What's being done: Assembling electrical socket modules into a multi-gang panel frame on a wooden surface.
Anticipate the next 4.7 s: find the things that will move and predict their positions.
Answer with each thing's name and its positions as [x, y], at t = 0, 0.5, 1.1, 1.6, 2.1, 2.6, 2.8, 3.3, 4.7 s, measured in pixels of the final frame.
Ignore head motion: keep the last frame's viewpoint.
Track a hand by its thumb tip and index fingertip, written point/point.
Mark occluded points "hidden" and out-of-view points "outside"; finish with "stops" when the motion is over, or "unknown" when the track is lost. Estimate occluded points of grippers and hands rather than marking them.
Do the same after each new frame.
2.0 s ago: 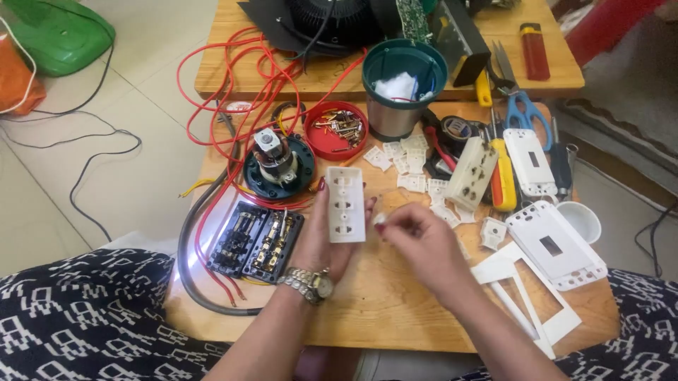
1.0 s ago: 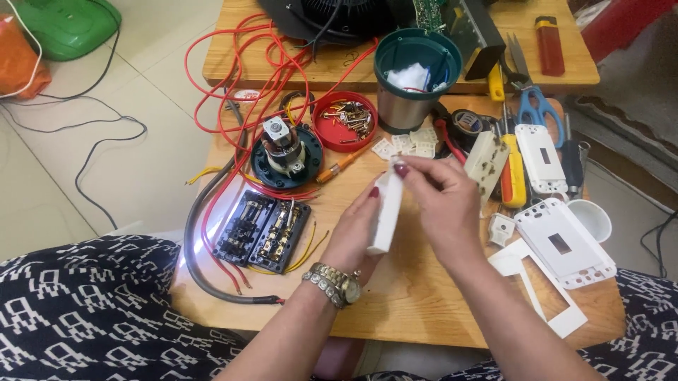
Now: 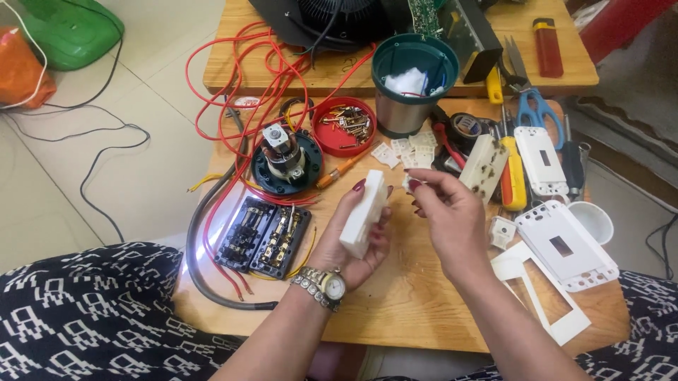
white three-outlet socket housing: [363, 213] [391, 220] [381, 222] [370, 206] [375, 209] [373, 213] [375, 210] [365, 205] [375, 202]
small white tissue wad: [408, 182] [398, 171] [388, 177] [395, 176] [383, 186] [377, 198] [372, 201] [387, 192] [387, 188]
left hand: [360, 182]/[386, 190] [406, 204]/[399, 185] [394, 201]/[392, 186] [354, 184]/[379, 183] [347, 180]/[379, 191] [351, 174]/[380, 190] [359, 171]/[385, 191] [339, 170]/[366, 180] [347, 171]/[380, 179]
right hand: [415, 189]/[411, 172] [407, 171]/[405, 167] [408, 179]/[407, 174] [403, 180]/[400, 169] [396, 192]/[388, 183] [385, 206]/[381, 198] [380, 207]/[374, 199] [397, 201]/[391, 190] [400, 191]/[394, 185]

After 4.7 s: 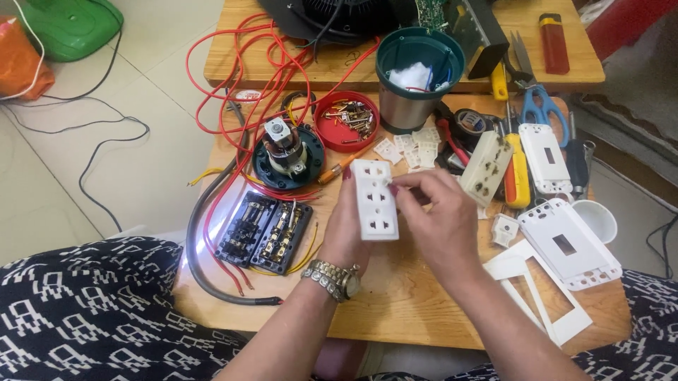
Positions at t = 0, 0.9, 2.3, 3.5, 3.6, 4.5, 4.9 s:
white three-outlet socket housing: [375, 199] [363, 192] [363, 188] [385, 210] [387, 210] [353, 183] [352, 172]
small white tissue wad: [388, 185] [370, 205] [359, 214] [383, 166] [376, 166] [376, 199] [355, 218]
left hand: [346, 168]/[380, 176] [334, 162]/[369, 173] [334, 166]/[368, 174] [356, 183]/[389, 186] [357, 182]/[389, 182] [320, 161]/[347, 155] [316, 155]/[352, 143]
right hand: [401, 189]/[395, 182] [380, 209]/[376, 205] [371, 214]/[365, 208] [394, 172]/[389, 167] [387, 170]/[382, 167] [389, 202]/[381, 197] [369, 230]/[364, 222]

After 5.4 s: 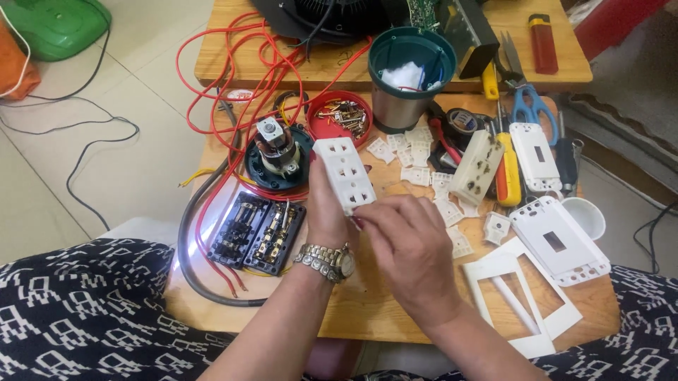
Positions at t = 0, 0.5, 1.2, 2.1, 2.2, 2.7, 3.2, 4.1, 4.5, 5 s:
white three-outlet socket housing: [344, 175] [342, 176] [366, 181] [375, 196] [371, 195] [386, 219] [364, 204] [366, 210] [378, 218] [360, 207]
small white tissue wad: [350, 214] [346, 215] [402, 181] [393, 181] [384, 190] [372, 181] [424, 181] [372, 201] [384, 182] [385, 200]
left hand: [312, 161]/[340, 149] [308, 155]/[339, 151] [332, 161]/[357, 156] [352, 170]/[373, 174] [341, 166]/[366, 168] [371, 168]/[393, 186] [370, 176]/[360, 174] [362, 182]/[364, 179] [380, 190]/[383, 184] [347, 181]/[345, 166]
right hand: [365, 222]/[359, 212] [360, 219]/[350, 217] [413, 187]/[405, 173] [401, 186]/[400, 179] [395, 194]/[394, 185] [385, 186]/[382, 179] [430, 185]/[428, 177] [379, 207]/[374, 201] [394, 189]/[389, 180] [390, 207]/[387, 194]

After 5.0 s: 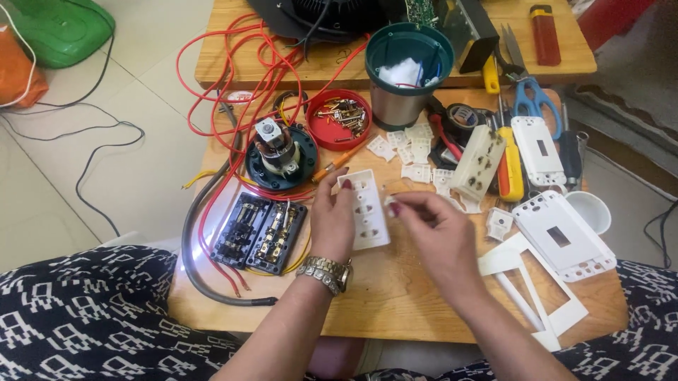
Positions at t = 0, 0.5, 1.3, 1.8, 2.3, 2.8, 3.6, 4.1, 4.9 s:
white three-outlet socket housing: [364, 210] [379, 186] [375, 190] [387, 197] [394, 210] [386, 205] stops
small white tissue wad: [389, 202] [398, 168] [375, 177] [419, 160] [390, 171] [398, 174] [411, 179] [393, 177] [394, 173]
left hand: [351, 183]/[350, 169] [384, 191]/[371, 159] [382, 203]/[371, 171] [382, 191]/[348, 164] [396, 207]/[378, 170] [383, 205]/[361, 171] [376, 204]/[382, 187] [381, 202]/[380, 183] [382, 203]/[381, 186]
right hand: [394, 208]/[391, 196] [403, 176]/[400, 165] [388, 183]/[386, 174] [427, 166]/[420, 149] [401, 181]/[397, 165] [404, 200]/[405, 195] [422, 186]/[417, 174] [400, 184]/[398, 180] [397, 181]/[399, 182]

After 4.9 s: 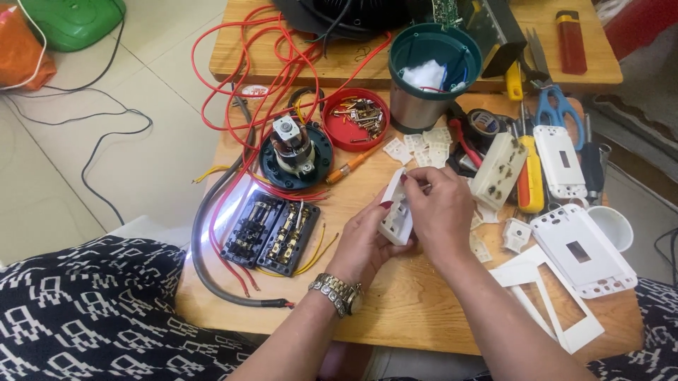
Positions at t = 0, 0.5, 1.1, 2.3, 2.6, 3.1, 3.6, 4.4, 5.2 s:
white three-outlet socket housing: [396, 207] [394, 205] [394, 204] [395, 202] [397, 203] [400, 203] [394, 201] [393, 201] [387, 194]
small white tissue wad: [404, 174] hidden hidden [408, 171] [406, 177] [403, 187] [400, 196] [400, 196] hidden
left hand: [391, 204]/[389, 186] [385, 202]/[386, 187] [387, 199]/[386, 182] [380, 196]/[386, 183] [389, 200]/[389, 181] [395, 205]/[385, 182] [384, 202]/[381, 179] [387, 204]/[379, 180] [380, 201]/[371, 176]
right hand: [407, 181]/[408, 182] [398, 194]/[397, 191] [401, 187]/[403, 183] [414, 175]/[417, 172] [412, 181]/[412, 177] [415, 196]/[414, 198] [409, 195]/[407, 196] [407, 200]/[405, 200] [396, 214]/[398, 217]

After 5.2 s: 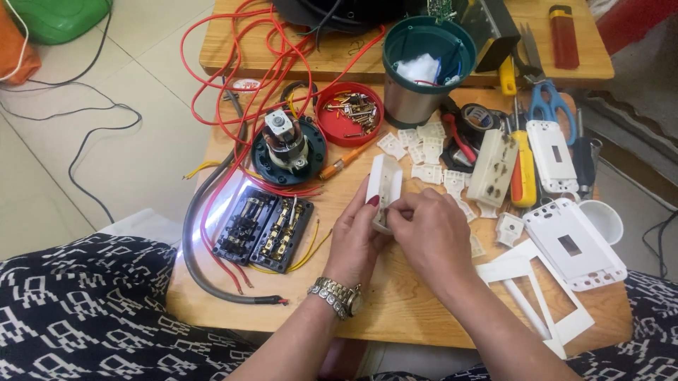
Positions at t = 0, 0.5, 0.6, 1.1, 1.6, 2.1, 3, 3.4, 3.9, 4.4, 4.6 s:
left hand: [377, 200]/[367, 175] [378, 201]/[368, 176] [377, 201]/[368, 176] [390, 204]/[377, 176] [395, 209]/[379, 179] [392, 207]/[375, 179] [393, 210]/[380, 181] [388, 210]/[377, 182] [363, 193]/[366, 179] stops
right hand: [393, 213]/[395, 216] [392, 210]/[395, 212] [390, 214]/[395, 216] [405, 184]/[406, 182] [407, 183]/[410, 182] [400, 186]/[400, 183] [402, 208]/[403, 205] [398, 225]/[396, 223] [392, 218]/[392, 218] [384, 222]/[378, 221] [393, 213]/[395, 214]

